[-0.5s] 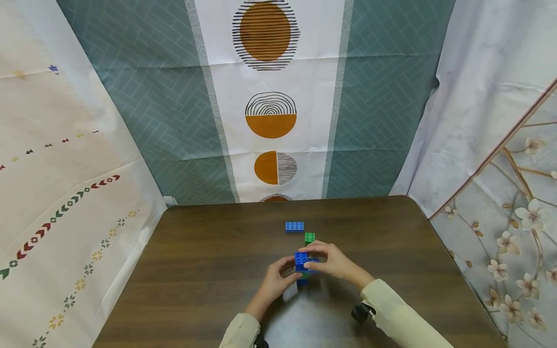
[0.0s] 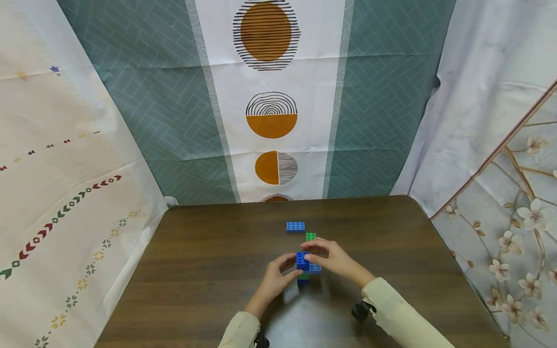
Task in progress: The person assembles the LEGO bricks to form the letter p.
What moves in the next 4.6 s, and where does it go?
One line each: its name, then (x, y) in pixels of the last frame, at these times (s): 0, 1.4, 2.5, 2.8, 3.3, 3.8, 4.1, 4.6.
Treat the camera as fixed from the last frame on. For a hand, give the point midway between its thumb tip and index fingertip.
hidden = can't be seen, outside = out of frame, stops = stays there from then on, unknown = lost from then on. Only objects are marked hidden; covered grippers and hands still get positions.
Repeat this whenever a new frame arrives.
green square brick: (311, 237) (311, 239) (314, 238) (317, 237) (319, 240) (320, 241) (321, 243) (323, 251)
right hand: (302, 252) (308, 239) (311, 237) (314, 237) (317, 239) (318, 241) (319, 243) (321, 250)

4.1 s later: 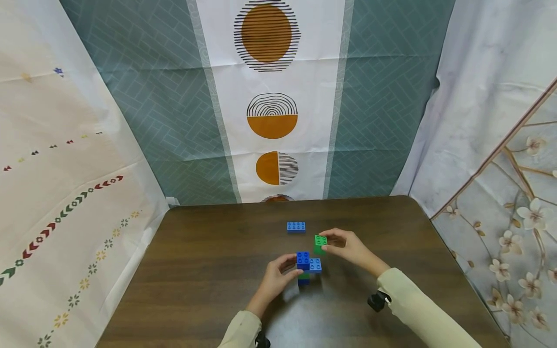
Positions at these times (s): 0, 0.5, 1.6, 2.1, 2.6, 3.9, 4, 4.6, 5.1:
green square brick: (321, 243) (323, 250) (323, 259) stops
right hand: (319, 243) (321, 250) (321, 259) (318, 259) (318, 259) (316, 258) (316, 258) (315, 256) (315, 233)

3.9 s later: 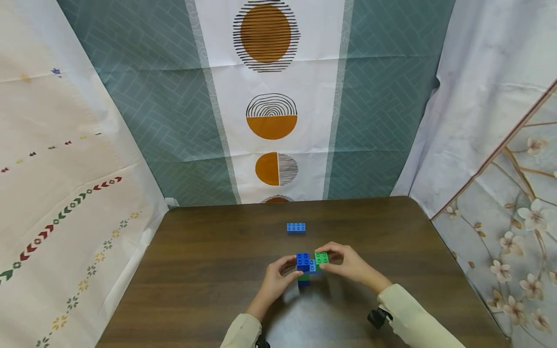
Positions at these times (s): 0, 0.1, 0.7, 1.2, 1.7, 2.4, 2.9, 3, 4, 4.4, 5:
right hand: (316, 260) (316, 259) (315, 257) (314, 234) (312, 220) (305, 222) (302, 226) (302, 226) (300, 229) (301, 229) (305, 226)

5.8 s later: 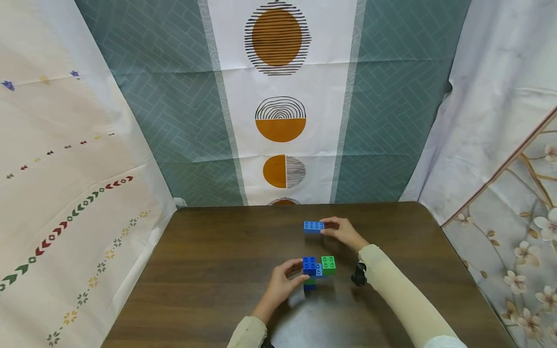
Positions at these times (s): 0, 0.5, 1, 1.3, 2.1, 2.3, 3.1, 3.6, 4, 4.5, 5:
light blue long brick: (314, 226) (318, 226) (317, 229) (315, 232) (315, 240) (316, 244) (318, 256) stops
right hand: (318, 227) (322, 227) (323, 231) (321, 234) (321, 242) (322, 245) (324, 257) (323, 259) (321, 259) stops

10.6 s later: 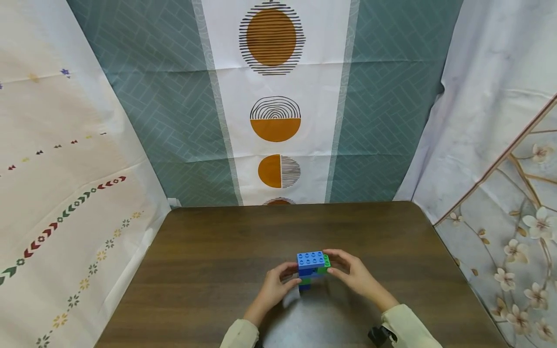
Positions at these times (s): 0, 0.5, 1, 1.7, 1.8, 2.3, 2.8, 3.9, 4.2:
dark blue square brick: (305, 272) (303, 270) (302, 264) (299, 253) (298, 252) (296, 250) stops
green square brick: (325, 265) (324, 265) (321, 260) (317, 252) (316, 251) (314, 249) (312, 250) (309, 248) (307, 248)
light blue long brick: (311, 260) (310, 259) (307, 251) (304, 240) (303, 239) (302, 238) (301, 239) stops
blue and green brick stack: (305, 281) (305, 281) (304, 278) (300, 275) (300, 274) (298, 273) stops
left hand: (299, 274) (297, 272) (295, 269) (292, 263) (292, 262) stops
right hand: (323, 261) (325, 262) (322, 256) (320, 246) (319, 246) (316, 247) (313, 249) stops

